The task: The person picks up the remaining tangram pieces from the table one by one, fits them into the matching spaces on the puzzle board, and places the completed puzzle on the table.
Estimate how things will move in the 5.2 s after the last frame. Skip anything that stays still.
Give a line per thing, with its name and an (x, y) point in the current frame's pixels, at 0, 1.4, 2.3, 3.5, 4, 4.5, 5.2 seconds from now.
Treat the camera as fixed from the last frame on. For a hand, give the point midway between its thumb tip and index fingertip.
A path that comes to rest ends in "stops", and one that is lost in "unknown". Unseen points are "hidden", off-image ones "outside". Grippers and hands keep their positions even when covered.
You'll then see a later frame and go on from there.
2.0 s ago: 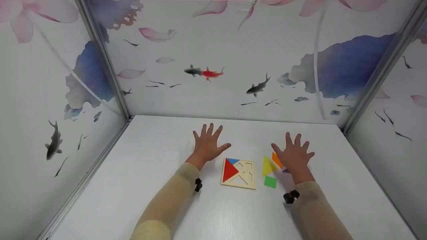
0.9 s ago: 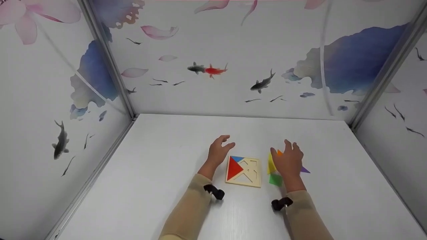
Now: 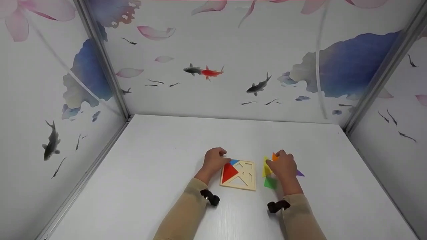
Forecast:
right hand: (274, 159) (271, 163) (270, 166) (272, 170) stops

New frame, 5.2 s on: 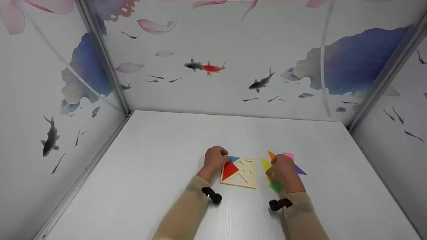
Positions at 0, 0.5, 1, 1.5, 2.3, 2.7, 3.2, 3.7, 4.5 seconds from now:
right hand: (272, 169) (272, 168) (271, 168) (271, 168) (272, 167) (273, 165) (276, 162) stops

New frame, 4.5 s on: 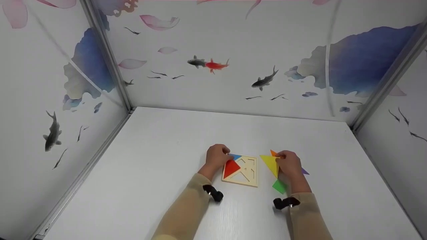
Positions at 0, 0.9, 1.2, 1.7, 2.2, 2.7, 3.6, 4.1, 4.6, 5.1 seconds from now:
large yellow triangle tangram piece: (271, 163) (268, 161) (267, 160) (265, 160) (264, 161) (261, 162) (259, 163) (256, 164) (253, 164) (250, 164)
right hand: (279, 158) (275, 156) (274, 155) (271, 155) (269, 155) (267, 156) (265, 157) (262, 158) (259, 158) (257, 159)

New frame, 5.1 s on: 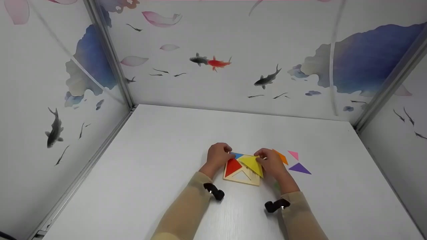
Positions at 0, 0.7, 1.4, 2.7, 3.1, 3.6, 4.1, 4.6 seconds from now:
large yellow triangle tangram piece: (252, 163) (249, 165) (247, 167) (245, 169) (244, 170) (243, 171) stops
right hand: (258, 158) (255, 159) (253, 160) (250, 162) (248, 162) (247, 163) stops

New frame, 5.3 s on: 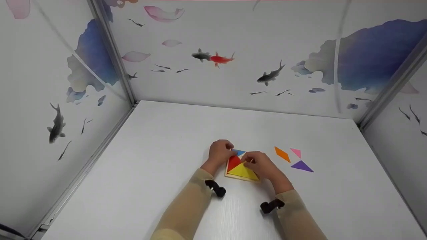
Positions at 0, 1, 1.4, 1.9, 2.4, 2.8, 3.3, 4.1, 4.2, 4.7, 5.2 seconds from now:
left hand: (238, 150) (238, 150) (239, 149) (240, 154) (241, 160) stops
right hand: (245, 164) (246, 166) (245, 167) (245, 167) (246, 168) (246, 168) (246, 168) (247, 168) (247, 168) (248, 166) (256, 156)

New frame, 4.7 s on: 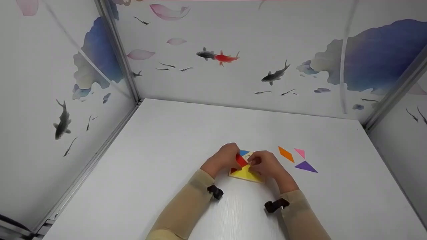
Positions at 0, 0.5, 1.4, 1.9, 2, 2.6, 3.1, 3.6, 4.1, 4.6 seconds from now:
right hand: (252, 165) (259, 156) (287, 144) (290, 146) (289, 147) (286, 152) (285, 155) (285, 157) (283, 159) (283, 160)

